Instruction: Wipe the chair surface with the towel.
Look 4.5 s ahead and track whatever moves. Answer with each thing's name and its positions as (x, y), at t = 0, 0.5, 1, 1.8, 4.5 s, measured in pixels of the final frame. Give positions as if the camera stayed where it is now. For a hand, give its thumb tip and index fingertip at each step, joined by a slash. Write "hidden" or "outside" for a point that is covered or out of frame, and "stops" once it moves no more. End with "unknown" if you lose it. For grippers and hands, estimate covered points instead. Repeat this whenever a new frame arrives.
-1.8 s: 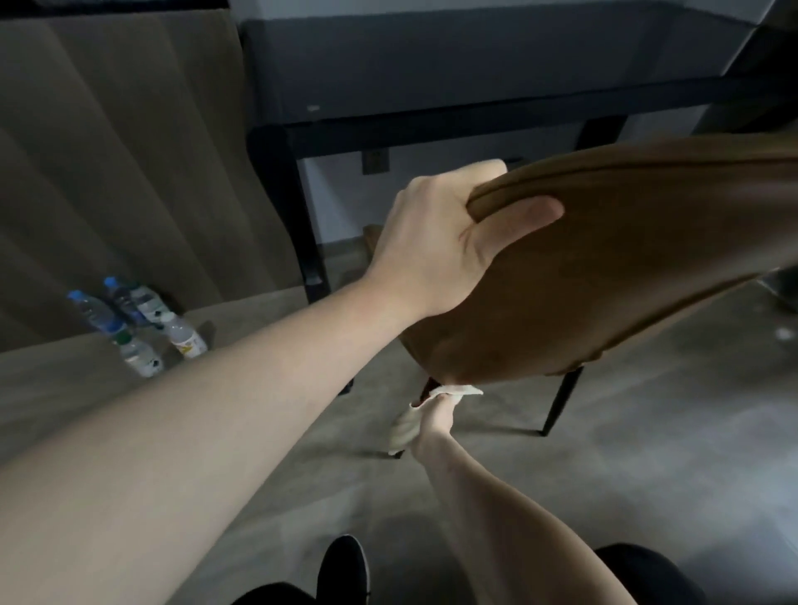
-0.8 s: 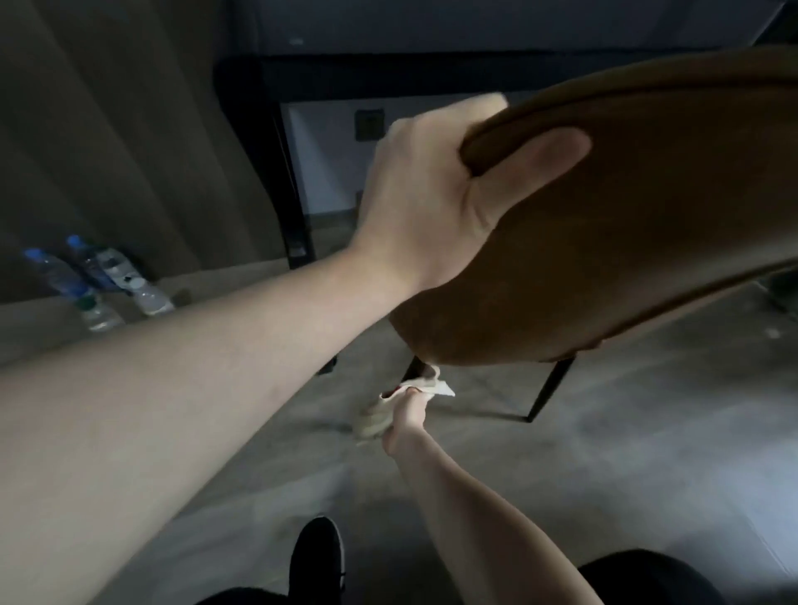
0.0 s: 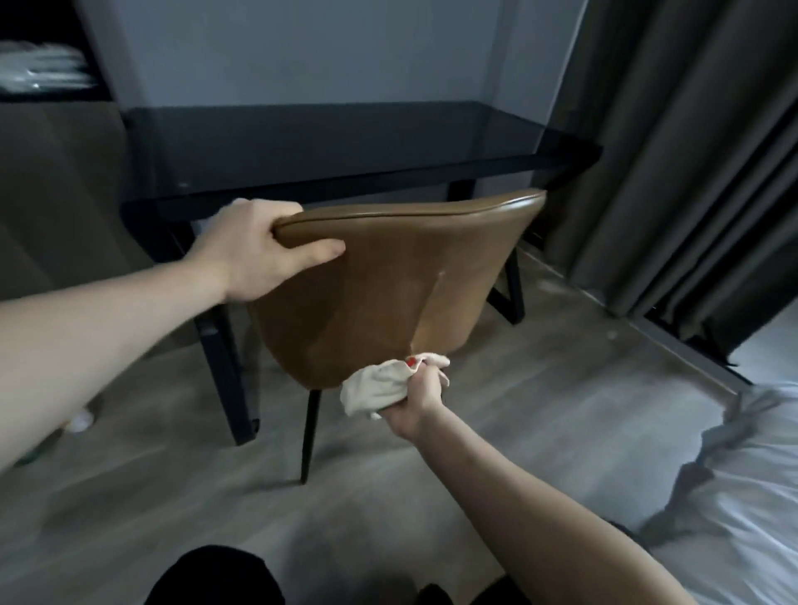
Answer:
cream towel with red label: (384, 384) (455, 343) (436, 342) (418, 408) (421, 385)
brown leather chair: (387, 297) (430, 296) (403, 293) (395, 287) (384, 288)
left hand: (346, 239)/(319, 251) (522, 218)/(494, 208) (474, 231)/(455, 227) (471, 235)/(437, 238) (479, 235)/(448, 225)
right hand: (410, 363)/(388, 363) (451, 325)/(450, 328) (442, 321)/(442, 323) (433, 403)/(434, 377) (436, 367)/(420, 367)

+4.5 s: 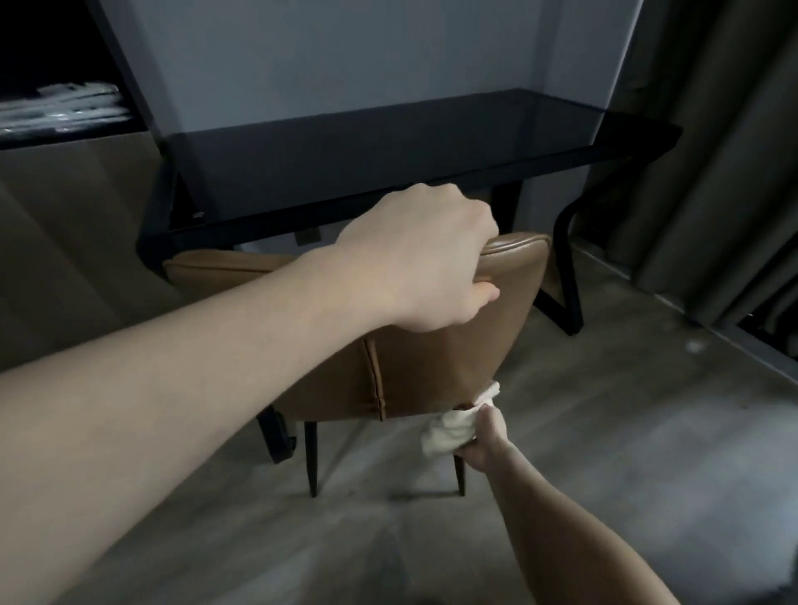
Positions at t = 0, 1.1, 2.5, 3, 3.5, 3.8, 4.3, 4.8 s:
cream towel with red label: (456, 425) (448, 438) (526, 300) (504, 345) (550, 260) (419, 230) (534, 288) (501, 224)
brown leather chair: (387, 352) (396, 361) (381, 357) (365, 353) (360, 356) (356, 364) (361, 352) (357, 361)
left hand: (512, 278)/(467, 271) (506, 274)/(474, 263) (468, 177)/(478, 243) (295, 247)/(264, 301) (299, 243)/(250, 307) (278, 231)/(292, 276) (299, 249)/(266, 295) (300, 244)/(284, 252)
right hand: (473, 405)/(455, 402) (459, 422)/(448, 419) (524, 274)/(519, 268) (504, 324)/(488, 325) (535, 250)/(523, 241) (382, 240)/(369, 233) (572, 254)/(541, 271) (449, 199)/(437, 216)

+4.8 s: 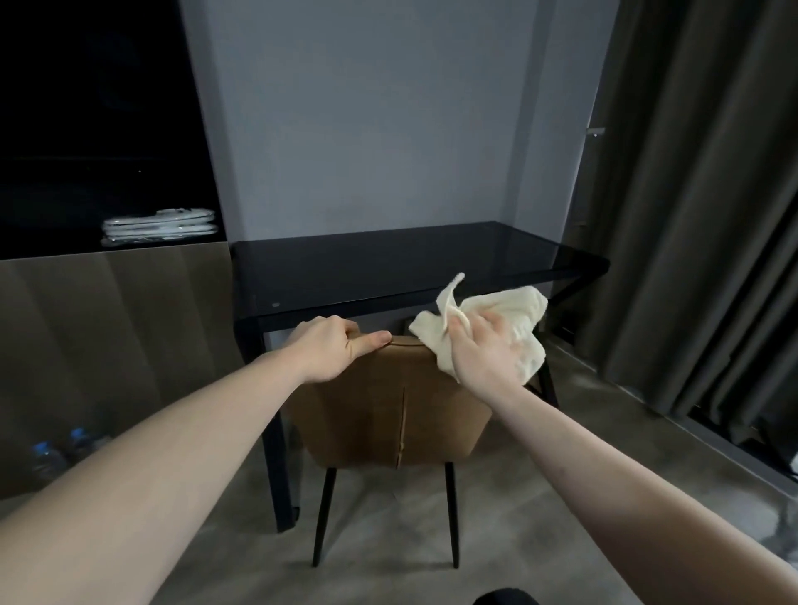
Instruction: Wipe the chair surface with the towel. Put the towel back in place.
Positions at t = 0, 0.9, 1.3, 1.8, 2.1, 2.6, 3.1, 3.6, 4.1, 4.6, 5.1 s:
cream towel with red label: (484, 324) (505, 290) (506, 263) (530, 235) (519, 189) (369, 130) (210, 126) (137, 148) (101, 140) (100, 105) (81, 91)
brown leather chair: (394, 405) (421, 340) (410, 336) (438, 314) (458, 320) (458, 320) (458, 320) (458, 320) (458, 320) (458, 320) hidden
left hand: (393, 329)/(364, 333) (452, 302)/(422, 321) (436, 320)/(425, 308) (482, 284)/(449, 291) (477, 217)/(453, 213) (351, 123)/(339, 125) (201, 102)/(206, 128) (123, 148)/(129, 153) (83, 140)/(89, 145) (92, 103)/(96, 86) (82, 88)/(78, 77)
right hand: (460, 312)/(451, 318) (497, 279)/(496, 282) (464, 275)/(487, 277) (520, 232)/(517, 244) (521, 169)/(514, 193) (388, 84)/(362, 112) (234, 101)/(235, 111) (152, 122)/(156, 131) (134, 128)/(128, 118) (150, 94)/(128, 93) (110, 83)/(98, 83)

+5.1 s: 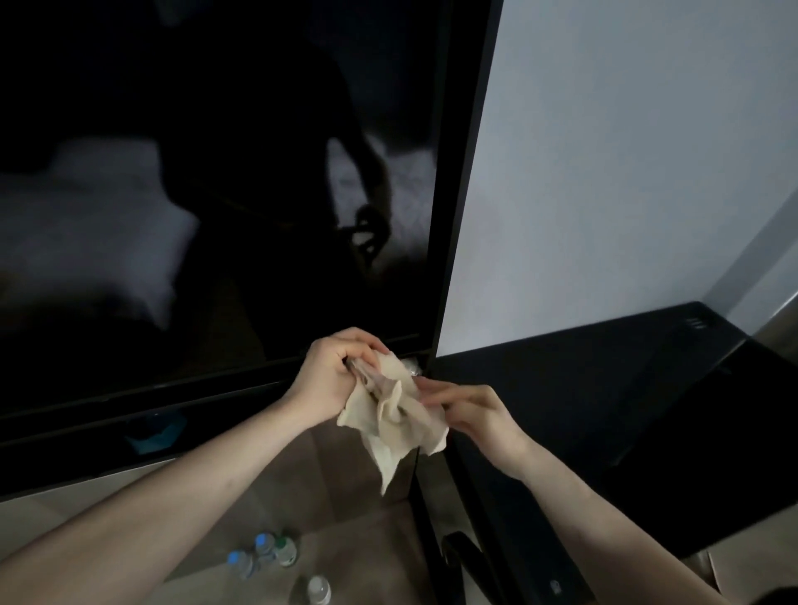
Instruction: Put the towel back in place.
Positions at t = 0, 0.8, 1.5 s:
cream towel with red label: (393, 414) (327, 450) (271, 421)
left hand: (369, 370)/(379, 376) (313, 437)/(304, 427) (255, 408)/(244, 406)
right hand: (438, 411)/(416, 402) (330, 457)/(333, 448) (283, 393)/(286, 389)

